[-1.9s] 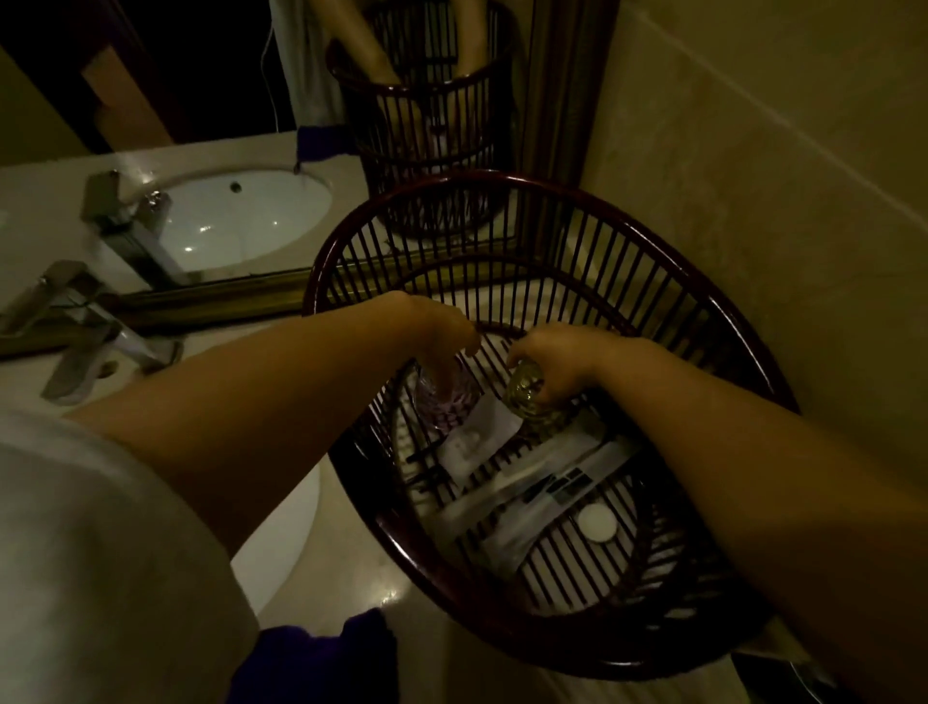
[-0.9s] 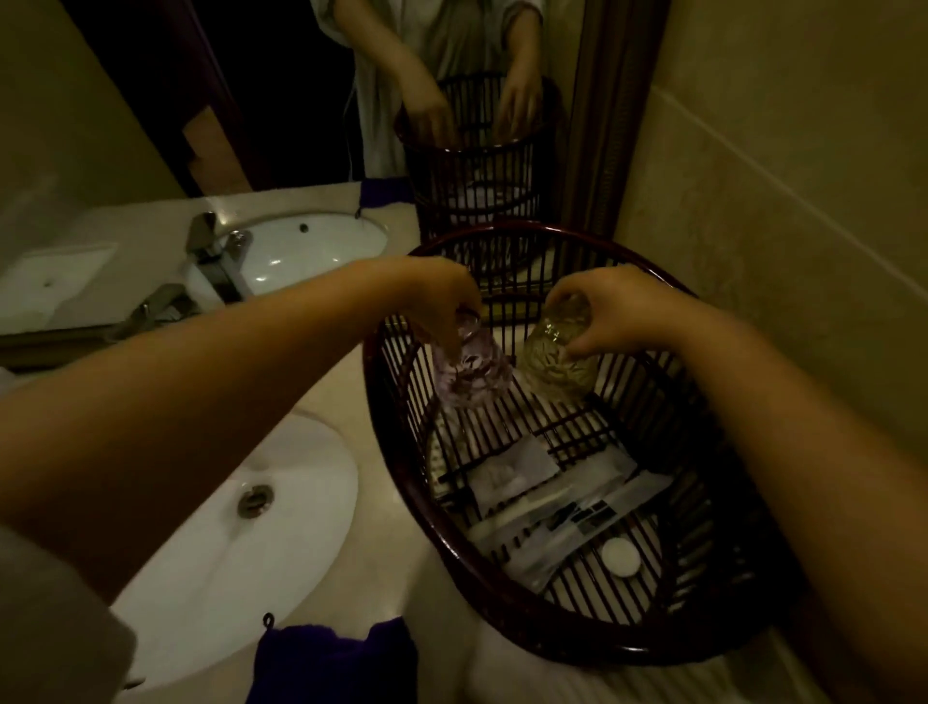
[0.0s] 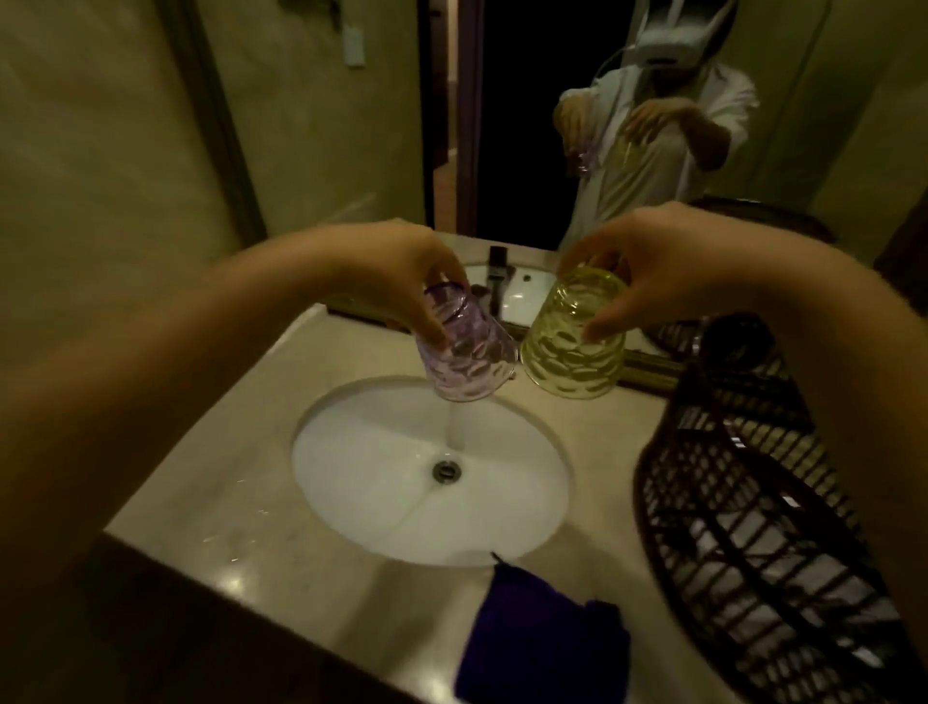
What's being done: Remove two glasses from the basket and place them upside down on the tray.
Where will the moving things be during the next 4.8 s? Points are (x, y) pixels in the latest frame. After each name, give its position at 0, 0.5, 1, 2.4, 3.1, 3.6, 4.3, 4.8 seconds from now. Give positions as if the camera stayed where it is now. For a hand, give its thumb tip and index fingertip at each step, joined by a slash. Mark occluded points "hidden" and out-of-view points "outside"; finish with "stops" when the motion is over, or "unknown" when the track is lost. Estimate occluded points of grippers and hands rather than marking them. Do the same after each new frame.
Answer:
purple glass: (464, 345) (153, 401) (128, 342) (243, 279) (259, 292) stops
yellow glass: (576, 337) (242, 391) (203, 329) (275, 286) (283, 296) (292, 304) stops
left hand: (446, 342)/(469, 295) (127, 407)/(165, 341) (119, 345)/(138, 310) (245, 278)/(246, 264) (260, 292)/(260, 274) (262, 305)/(252, 287) (262, 306)/(255, 289) (239, 298)/(235, 283)
right hand: (579, 337)/(551, 271) (230, 391)/(220, 333) (194, 331)/(191, 292) (270, 282)/(289, 266) (275, 291)/(293, 276) (280, 309)/(310, 286) (283, 312)/(313, 291) (272, 305)/(297, 292)

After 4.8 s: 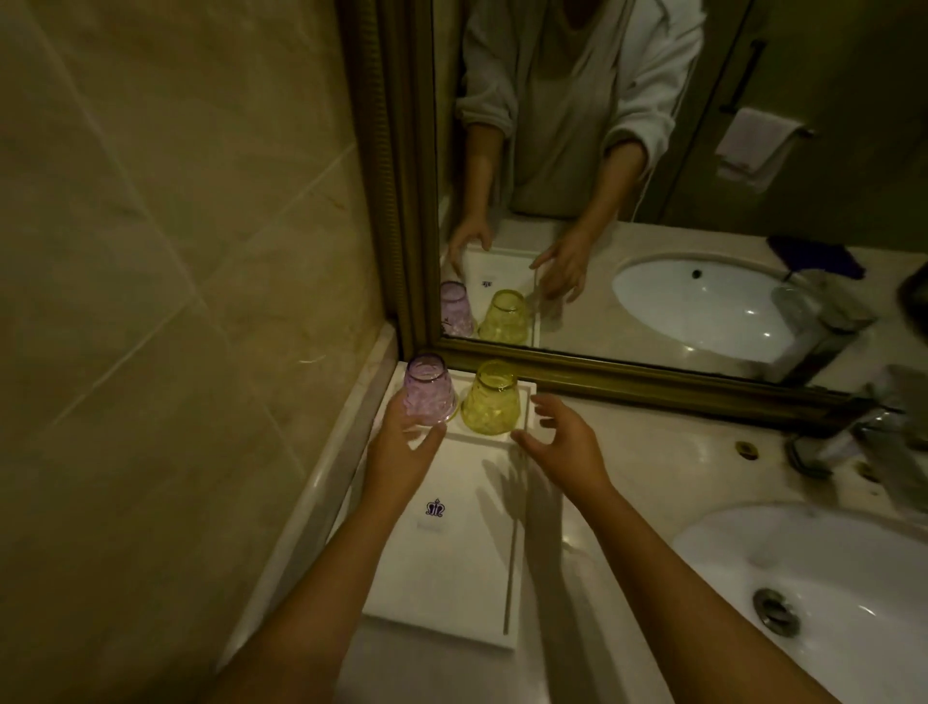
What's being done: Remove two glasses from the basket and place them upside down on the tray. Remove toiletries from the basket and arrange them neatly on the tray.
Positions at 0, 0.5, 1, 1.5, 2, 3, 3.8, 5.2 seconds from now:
left hand: (443, 426)/(409, 390) (639, 585)/(624, 537) outside outside outside outside outside outside
right hand: (511, 433)/(533, 395) (710, 607)/(726, 557) outside outside unknown

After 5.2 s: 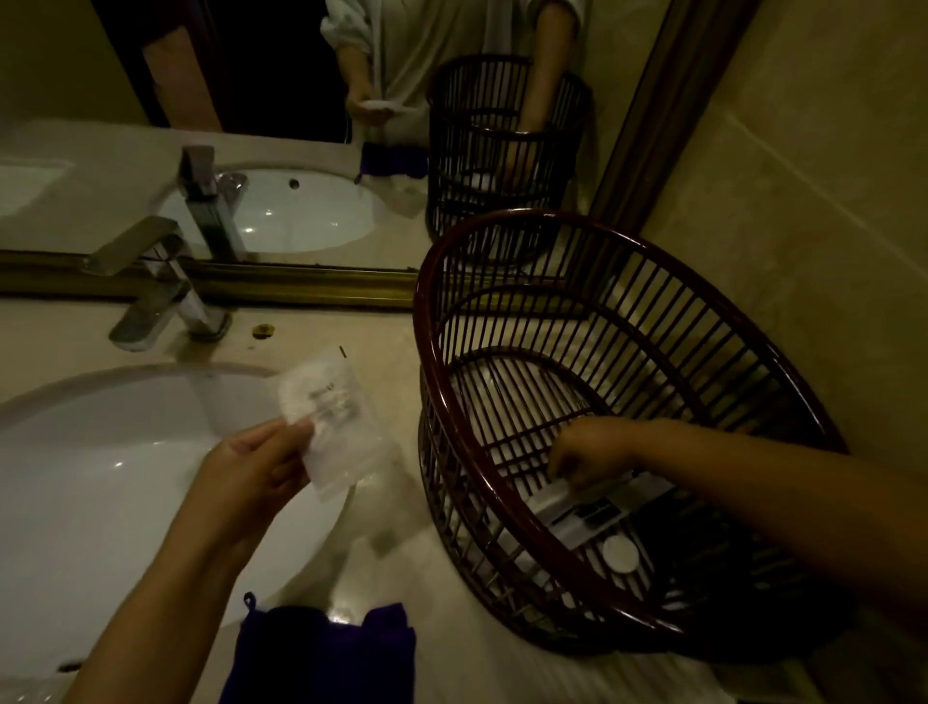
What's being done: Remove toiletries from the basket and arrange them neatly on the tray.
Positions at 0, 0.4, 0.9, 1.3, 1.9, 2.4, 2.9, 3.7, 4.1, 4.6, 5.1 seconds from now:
small square toiletry packet: (334, 418) (353, 420) (356, 422) (346, 425) (333, 375) (278, 382) (350, 420) (348, 449) (355, 448) (369, 452) (356, 454)
long toothbrush packet: (597, 515) (597, 515) (597, 515) (597, 515) (597, 515) (597, 515) (597, 515) (597, 515) (580, 530) (599, 548) (599, 559)
long toothbrush packet: (568, 501) (568, 501) (591, 526) (592, 528) (459, 258) (330, 333) (313, 359) (319, 418) (325, 413) (337, 419) (323, 420)
long comb packet: (551, 496) (550, 486) (583, 512) (580, 516) (448, 226) (243, 329) (261, 341) (289, 386) (295, 383) (308, 389) (291, 388)
small round white soap: (621, 553) (621, 553) (621, 553) (621, 553) (621, 553) (621, 553) (621, 553) (621, 553) (621, 553) (628, 563) (635, 572)
left hand: (304, 422)/(318, 416) (325, 423)/(339, 413) (328, 425)/(342, 416) (318, 429)/(332, 419) (304, 368)/(326, 362) (298, 345)/(319, 338) (291, 376)/(292, 366) (287, 421)/(295, 417) (285, 418)/(292, 410) (298, 424)/(306, 418) (283, 425)/(291, 421)
right hand: (570, 485)/(546, 476) (555, 480)/(550, 483) (588, 508)/(588, 508) (585, 505)/(577, 508) (484, 278)/(467, 254) (330, 354)/(331, 311) (480, 338)/(465, 323) (583, 514)/(561, 503) (592, 519)/(567, 505) (608, 544)/(598, 542) (634, 573)/(609, 542)

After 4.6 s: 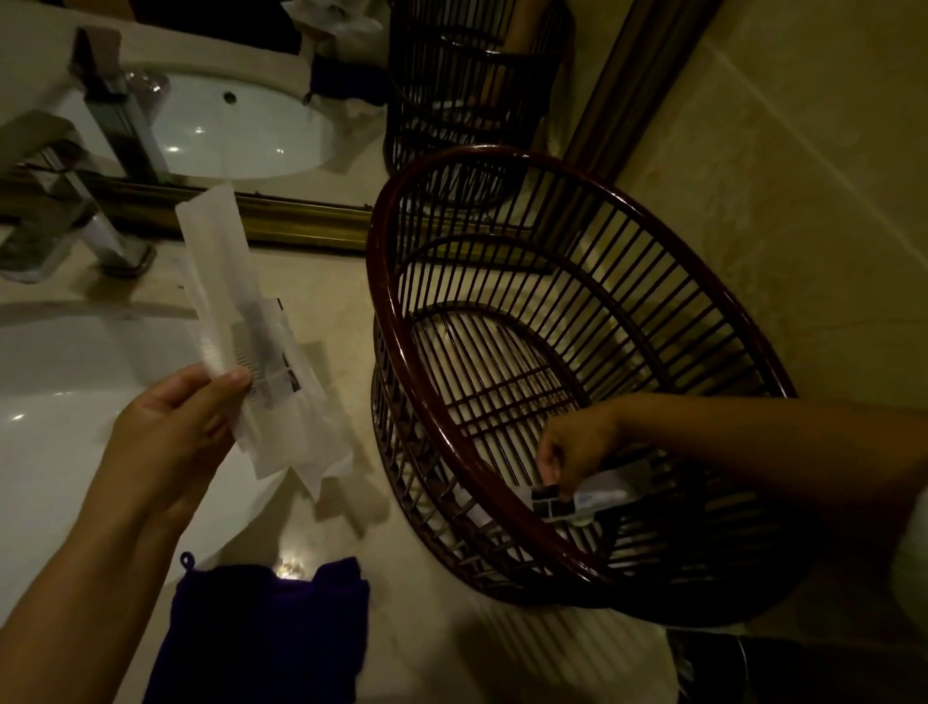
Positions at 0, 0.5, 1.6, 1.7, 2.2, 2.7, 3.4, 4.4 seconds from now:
small square toiletry packet: (319, 406) (305, 409) (325, 426) (323, 433) hidden hidden hidden hidden
long toothbrush packet: (558, 502) (552, 510) (496, 187) (474, 124) outside hidden hidden outside
long toothbrush packet: (281, 370) (266, 371) (277, 362) (268, 369) (58, 477) outside outside outside
long comb packet: (242, 334) (223, 333) (239, 334) (223, 335) (20, 425) outside outside outside
small round white soap: (581, 515) (586, 521) (507, 252) (480, 224) (65, 460) outside outside outside
left hand: (235, 375)/(245, 368) (217, 375)/(228, 371) (239, 368)/(243, 363) (227, 374)/(233, 361) (37, 477)/(51, 448) outside outside outside
right hand: (564, 496)/(555, 495) (585, 523)/(563, 493) (501, 250)/(523, 247) (455, 227)/(477, 220) (43, 450)/(81, 389) outside outside outside

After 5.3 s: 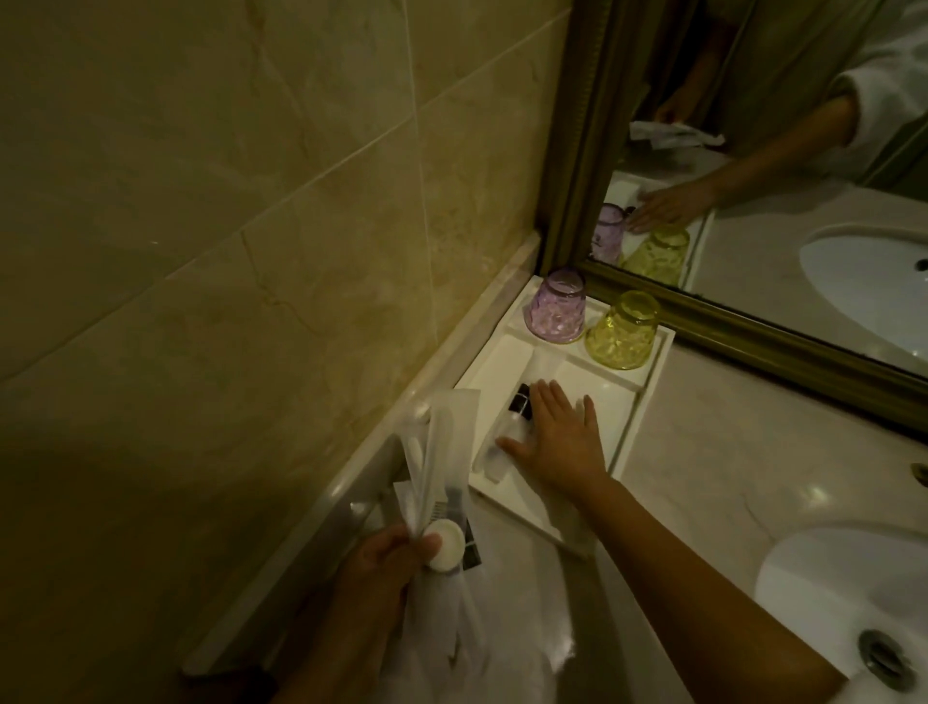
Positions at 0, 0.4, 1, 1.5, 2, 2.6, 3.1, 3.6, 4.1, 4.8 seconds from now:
long toothbrush packet: (522, 406) (480, 390) (514, 421) stops
long toothbrush packet: (465, 547) (458, 554) (569, 597) (577, 602) (588, 562) (569, 518) (578, 512) (579, 512) (585, 535) (534, 425)
long comb packet: (444, 501) (435, 508) (518, 510) (529, 498) (527, 489) (502, 485) (505, 484) (512, 473) (500, 481) (442, 491)
small round white soap: (444, 544) (433, 554) (522, 542) (552, 526) (575, 499) hidden hidden (617, 395) stops
left hand: (442, 539)/(441, 528) (433, 552)/(432, 534) (518, 533)/(523, 521) (520, 550)/(524, 518) (521, 527)/(521, 511) (502, 522)/(503, 512) (505, 522)/(509, 508) (509, 513)/(513, 503) (494, 519)/(495, 509) (441, 536)/(441, 521)
right hand: (497, 433)/(532, 379) (463, 414)/(496, 363) (517, 559)/(522, 520) (549, 524)/(559, 511) (577, 492)/(589, 484) (610, 438)/(616, 441) (593, 434)/(605, 395) (553, 471)/(552, 447) (541, 517)/(558, 521) (518, 427)/(541, 392)

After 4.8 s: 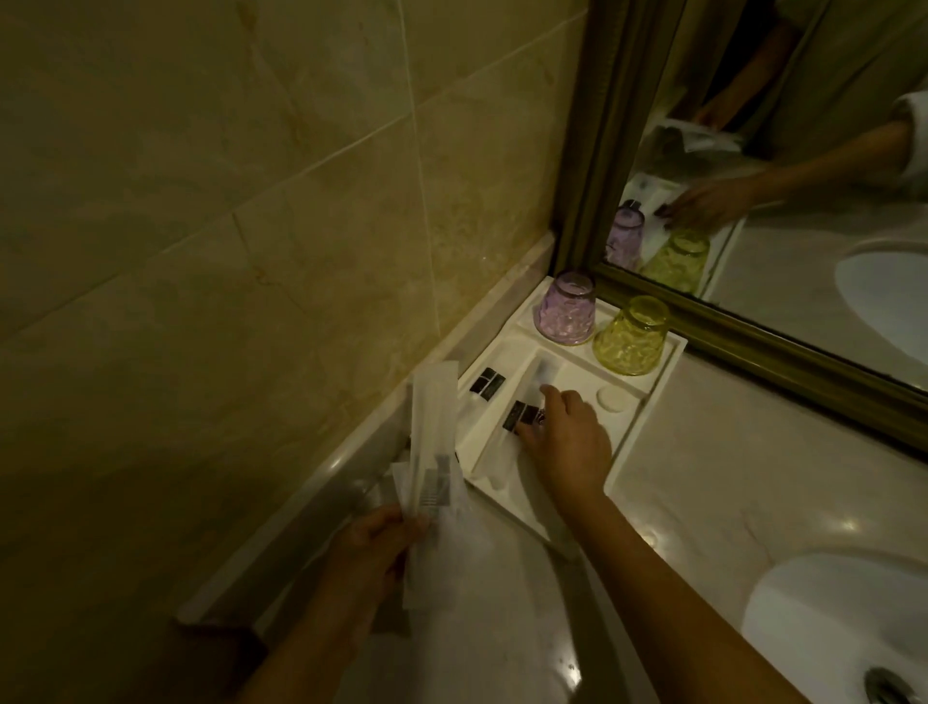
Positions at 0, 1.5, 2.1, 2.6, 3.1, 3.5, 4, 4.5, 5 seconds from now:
small square toiletry packet: (410, 494) (520, 476) (552, 473) (564, 472) (561, 479) (560, 483) stops
long comb packet: (432, 479) (484, 464) (492, 463) (476, 463) (474, 463) (524, 487) (534, 439) (533, 419) (536, 424)
left hand: (427, 522)/(429, 508) (474, 480)/(490, 485) (488, 500)/(493, 483) (479, 504)/(483, 487) (473, 499)/(481, 485) (506, 528)/(532, 519) (498, 491)/(500, 486) (513, 503)/(518, 439) (497, 503)/(484, 457)
right hand: (516, 424)/(542, 392) (539, 491)/(526, 480) (564, 474)/(577, 434) (575, 472)/(600, 448) (551, 504)/(559, 471) (518, 469)/(498, 443) (549, 428)/(551, 436) (546, 405)/(567, 396) (519, 437)/(555, 385)

